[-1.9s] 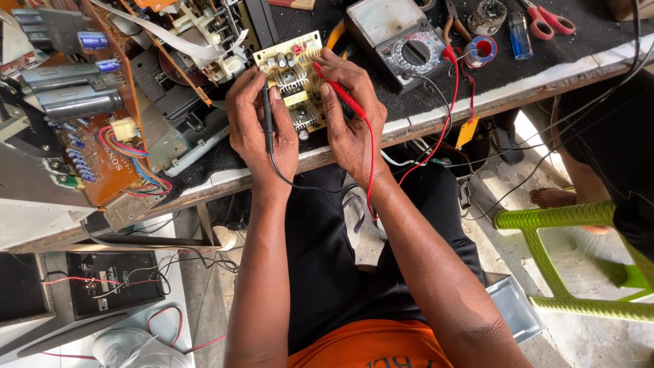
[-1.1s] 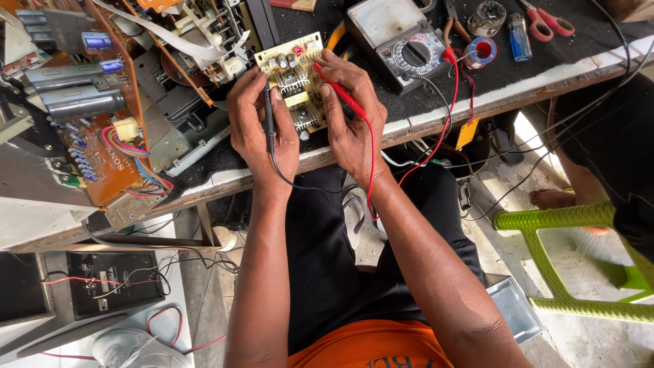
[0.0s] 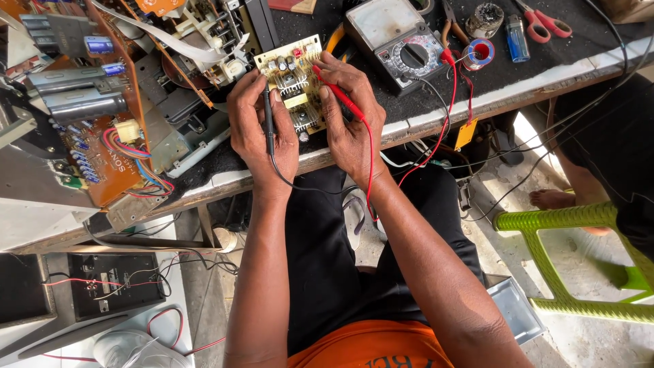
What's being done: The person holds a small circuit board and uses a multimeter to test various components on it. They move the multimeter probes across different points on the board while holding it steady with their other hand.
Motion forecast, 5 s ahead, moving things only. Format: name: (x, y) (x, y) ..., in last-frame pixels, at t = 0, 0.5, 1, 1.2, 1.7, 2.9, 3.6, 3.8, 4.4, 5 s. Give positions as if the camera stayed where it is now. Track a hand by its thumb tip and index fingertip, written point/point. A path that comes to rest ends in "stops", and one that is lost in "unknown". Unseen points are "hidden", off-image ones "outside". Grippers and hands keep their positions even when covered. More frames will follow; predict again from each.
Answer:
small cream circuit board: (295, 87) (296, 86) (295, 87) (295, 87) (291, 90) (283, 95) stops
red multimeter probe: (342, 97) (343, 98) (343, 97) (344, 98) (336, 99) (332, 98) stops
left hand: (274, 94)/(267, 83) (273, 95)/(267, 82) (273, 95)/(267, 82) (273, 94)/(267, 83) (274, 96)/(265, 85) (264, 100)/(256, 88) stops
right hand: (325, 86)/(320, 78) (325, 86)/(320, 78) (325, 87)/(320, 78) (324, 88)/(319, 78) (318, 95)/(318, 80) (316, 94)/(313, 84) stops

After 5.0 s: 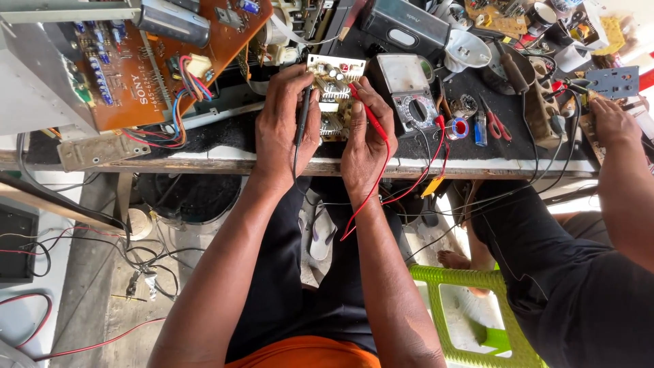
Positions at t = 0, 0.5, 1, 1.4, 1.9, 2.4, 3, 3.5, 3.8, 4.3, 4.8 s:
right hand: (359, 105)/(358, 95) (359, 104)/(357, 96) (363, 107)/(362, 96) (363, 106)/(362, 97) (366, 106)/(367, 95) (365, 106)/(365, 96) (369, 106)/(369, 96) stops

